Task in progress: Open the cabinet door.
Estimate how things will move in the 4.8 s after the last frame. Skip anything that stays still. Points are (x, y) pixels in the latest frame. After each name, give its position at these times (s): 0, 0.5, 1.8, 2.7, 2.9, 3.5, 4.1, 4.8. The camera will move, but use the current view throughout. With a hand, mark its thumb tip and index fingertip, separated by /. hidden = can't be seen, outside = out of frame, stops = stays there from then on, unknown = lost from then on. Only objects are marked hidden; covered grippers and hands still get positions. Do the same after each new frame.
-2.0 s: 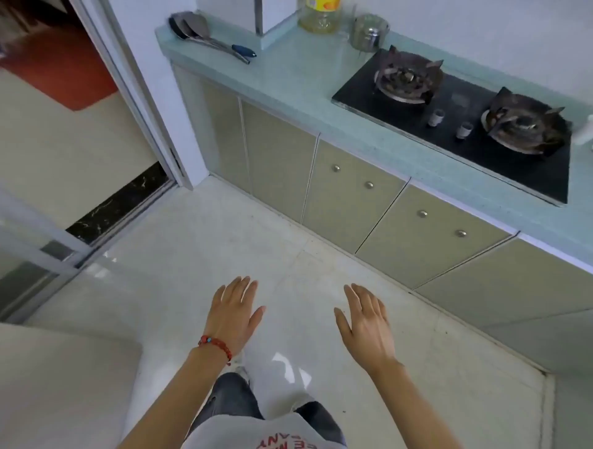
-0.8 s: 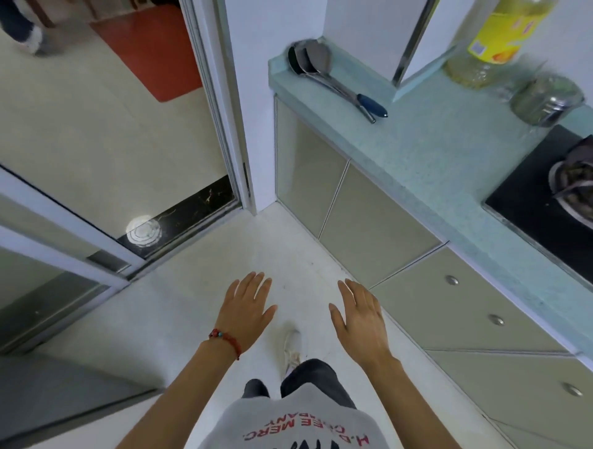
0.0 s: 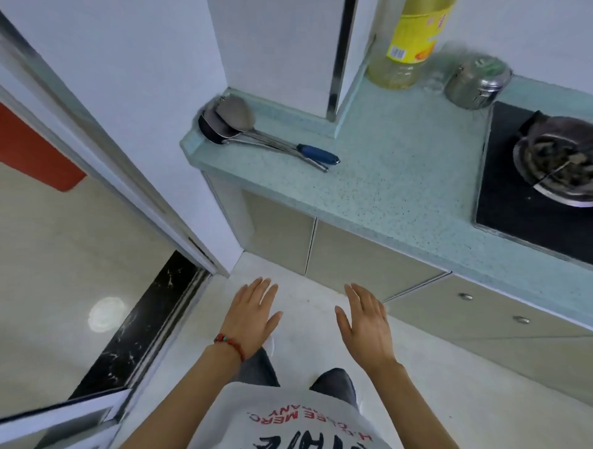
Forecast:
olive cabinet door: (271, 230) (271, 230) (280, 232) (257, 225) (256, 228) (252, 226) (240, 226) (228, 233)
olive cabinet door: (366, 261) (366, 261) (368, 268) (375, 272) (375, 273) (380, 282) (379, 292) (382, 307)
left hand: (279, 300)/(270, 305) (277, 266)/(274, 255) (312, 222)/(315, 211) (300, 236)/(297, 234) (300, 235)/(295, 238) (297, 238)/(291, 242) (275, 259)/(265, 262) (249, 274)/(241, 278)
right hand: (341, 297)/(345, 297) (314, 265)/(328, 260) (324, 226)/(327, 219) (319, 238)/(319, 242) (318, 234)/(320, 246) (314, 248)/(316, 258) (316, 281)/(318, 291) (331, 331)/(337, 334)

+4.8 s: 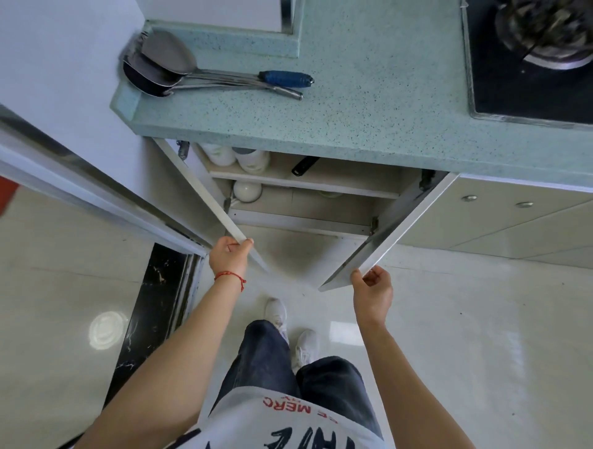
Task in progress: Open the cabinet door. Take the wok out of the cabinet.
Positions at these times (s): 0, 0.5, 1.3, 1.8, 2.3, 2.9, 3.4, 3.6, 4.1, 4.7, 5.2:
olive cabinet door: (208, 204) (202, 207) (191, 221) (165, 225) stops
olive cabinet door: (391, 233) (397, 242) (402, 252) (432, 258) stops
left hand: (250, 237)/(243, 243) (229, 255)/(222, 260) (177, 277)/(179, 277) (198, 302)/(207, 309) (229, 301)/(227, 277) (264, 260)/(258, 240) (280, 215)/(273, 201) (280, 201)/(273, 194) (289, 197)/(281, 188) (293, 176)/(287, 165) (300, 178)/(299, 170)
right hand: (357, 268)/(363, 270) (383, 291)/(389, 289) (416, 318)/(427, 312) (376, 331)/(392, 324) (291, 317)/(307, 296) (308, 262)/(321, 244) (314, 220)/(327, 207) (310, 209)/(323, 200) (309, 198)/(319, 190) (306, 181)/(313, 172) (314, 184)/(319, 175)

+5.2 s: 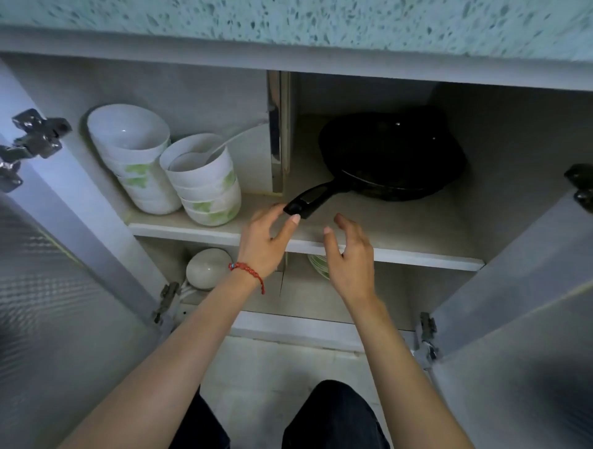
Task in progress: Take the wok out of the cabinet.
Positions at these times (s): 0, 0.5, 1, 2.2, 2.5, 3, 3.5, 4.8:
black wok with long handle: (389, 156) (392, 158) (391, 159) (385, 168) (386, 168) (384, 165) (386, 175) (485, 198)
left hand: (296, 215)/(293, 204) (348, 238)/(349, 226) (349, 225)/(348, 214) (387, 265)/(382, 260) (392, 262)/(393, 267) (389, 263)/(390, 267) (391, 283)/(390, 287) unknown
right hand: (326, 227)/(333, 215) (370, 224)/(364, 225) (374, 226)/(370, 237) (379, 280)/(373, 296) (375, 289)/(370, 293) (371, 293)/(371, 299) (376, 312)/(373, 325) unknown

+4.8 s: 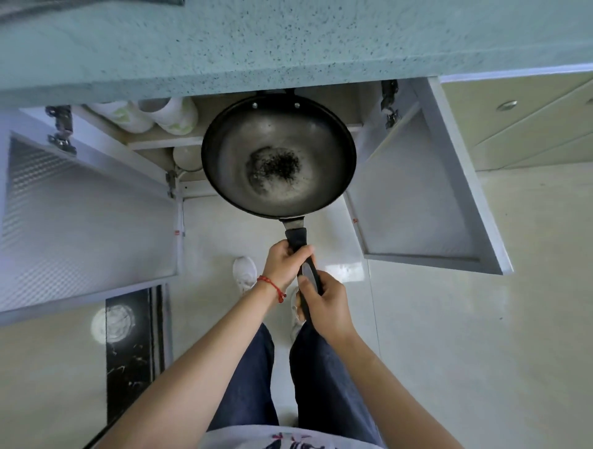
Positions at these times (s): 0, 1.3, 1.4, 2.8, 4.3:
black wok with long handle: (279, 157) (315, 292) (319, 302) outside outside
left hand: (312, 248)/(314, 259) (336, 396)/(337, 421) (342, 408)/(345, 437) outside outside
right hand: (304, 278)/(304, 293) outside outside outside outside

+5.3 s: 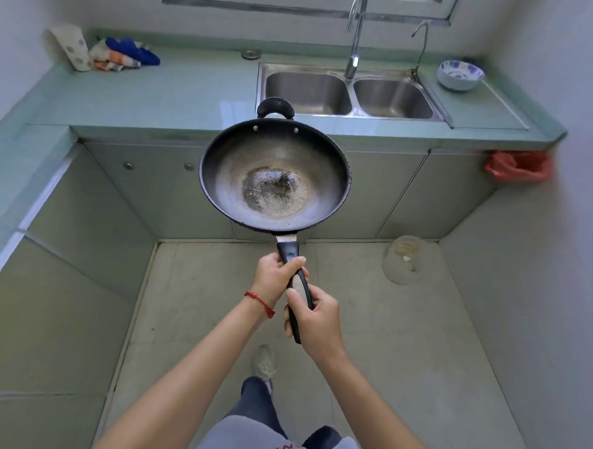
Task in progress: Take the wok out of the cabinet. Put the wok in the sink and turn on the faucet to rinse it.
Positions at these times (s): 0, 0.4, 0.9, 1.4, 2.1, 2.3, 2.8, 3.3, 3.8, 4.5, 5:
black wok with long handle: (275, 176) (283, 110) (309, 73) (316, 59) (313, 60) (311, 62) (307, 65) (305, 69) (304, 73) (313, 76) (316, 75)
left hand: (301, 260)/(299, 266) (302, 182)/(299, 184) (323, 131)/(322, 130) (328, 108)/(328, 108) (322, 95)/(322, 96) (320, 95)/(320, 96) (314, 97)/(313, 99) (312, 96)/(310, 101) (310, 100)/(304, 98) (312, 90)/(310, 100) (313, 86)/(307, 102)
right hand: (290, 291)/(292, 304) (290, 198)/(291, 205) (317, 138)/(318, 141) (323, 109)/(324, 111) (316, 89)/(314, 90) (313, 86)/(311, 89) (306, 86)/(303, 92) (304, 85)/(302, 90) (304, 89)/(305, 96) (352, 70)/(350, 75) (352, 66)/(349, 71)

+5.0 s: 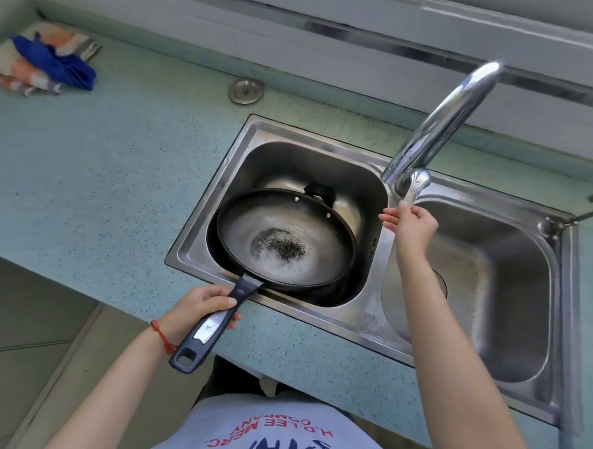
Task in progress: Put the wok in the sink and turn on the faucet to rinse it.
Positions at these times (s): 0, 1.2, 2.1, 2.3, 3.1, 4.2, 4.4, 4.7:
black wok with long handle: (286, 239) (281, 241) (254, 244) (253, 242) (244, 245) (252, 243) stops
chrome faucet lever: (416, 186) (410, 186) (403, 188) stops
left hand: (238, 306)/(237, 304) (238, 304)/(237, 304) (243, 289)/(243, 299) (242, 289)/(240, 301) (243, 296)/(227, 314) (266, 339)/(260, 350) (268, 341)/(258, 353) (272, 337)/(260, 346)
right hand: (402, 204)/(393, 208) (393, 203)/(380, 212) (233, 299)/(239, 304) (218, 303)/(230, 304) (215, 314)/(207, 325) (218, 382)/(221, 384) (213, 390)/(217, 397) (218, 389)/(222, 396)

